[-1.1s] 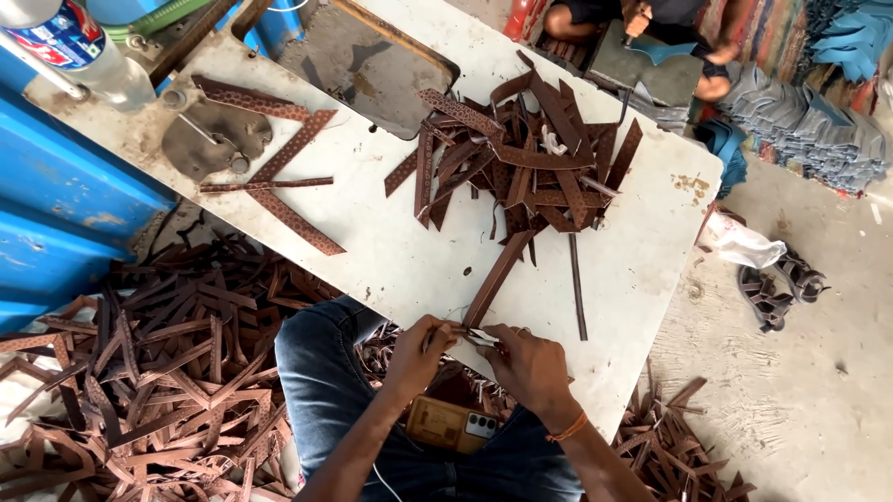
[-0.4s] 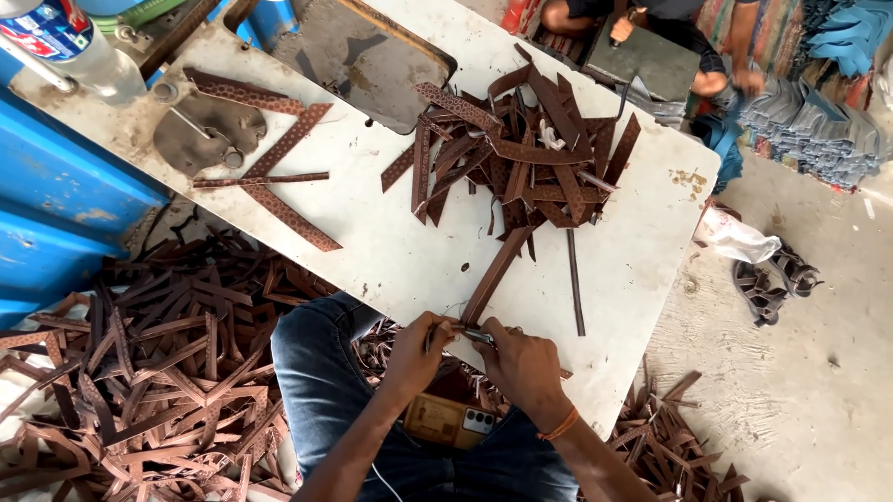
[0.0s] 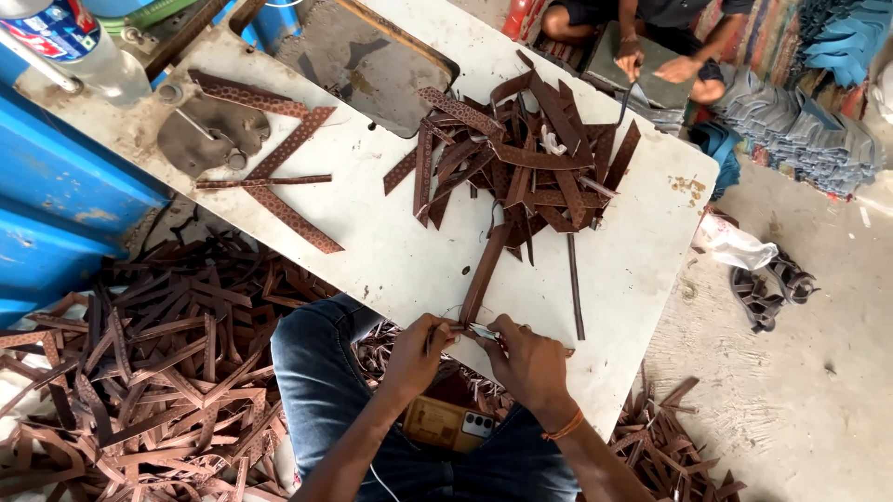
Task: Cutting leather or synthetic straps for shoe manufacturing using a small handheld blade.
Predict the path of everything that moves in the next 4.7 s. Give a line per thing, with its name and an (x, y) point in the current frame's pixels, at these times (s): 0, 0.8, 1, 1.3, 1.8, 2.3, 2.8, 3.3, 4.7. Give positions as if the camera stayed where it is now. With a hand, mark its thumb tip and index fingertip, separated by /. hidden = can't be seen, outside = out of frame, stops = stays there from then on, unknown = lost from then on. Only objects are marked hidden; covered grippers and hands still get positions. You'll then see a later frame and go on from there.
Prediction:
brown V-shaped leather strap: (472, 307) (474, 307) (474, 309) (476, 308) (473, 307) (473, 305) (473, 305) (487, 333) (439, 357)
small metal cutting blade: (481, 333) (480, 334) (480, 332) (480, 334) (476, 330) (474, 330) (476, 330) (484, 358) hidden
left hand: (445, 327)/(450, 328) (447, 331)/(454, 328) (452, 333)/(455, 327) (444, 331)/(454, 332) (441, 328)/(453, 329) (442, 326)/(454, 330) (445, 329)/(456, 326) (436, 359)/(447, 357) (381, 347)/(392, 339)
right hand: (485, 337)/(497, 329) (485, 340)/(494, 330) (481, 337)/(494, 330) (484, 338)/(494, 329) (482, 340)/(492, 332) (480, 339)/(489, 331) (480, 337)/(490, 327) (492, 363)/(493, 351) (471, 369)/(475, 362)

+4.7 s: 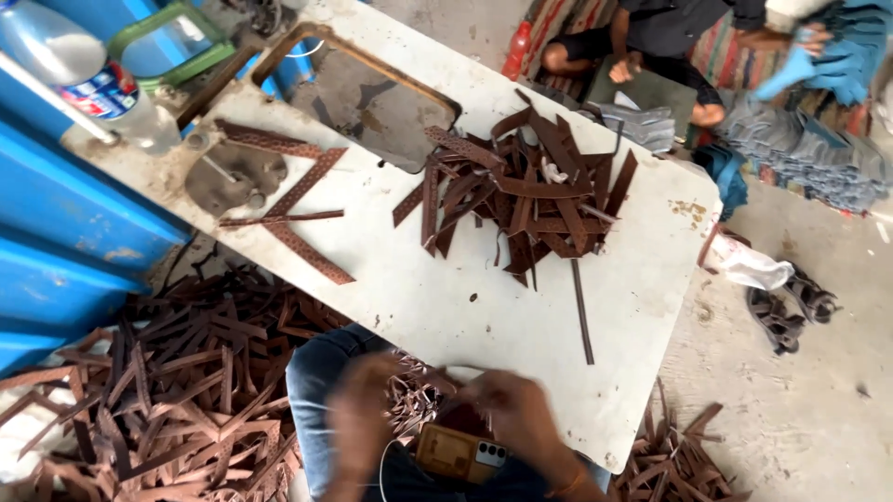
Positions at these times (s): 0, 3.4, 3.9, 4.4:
brown V-shaped leather strap: (444, 382) hidden hidden (433, 307)

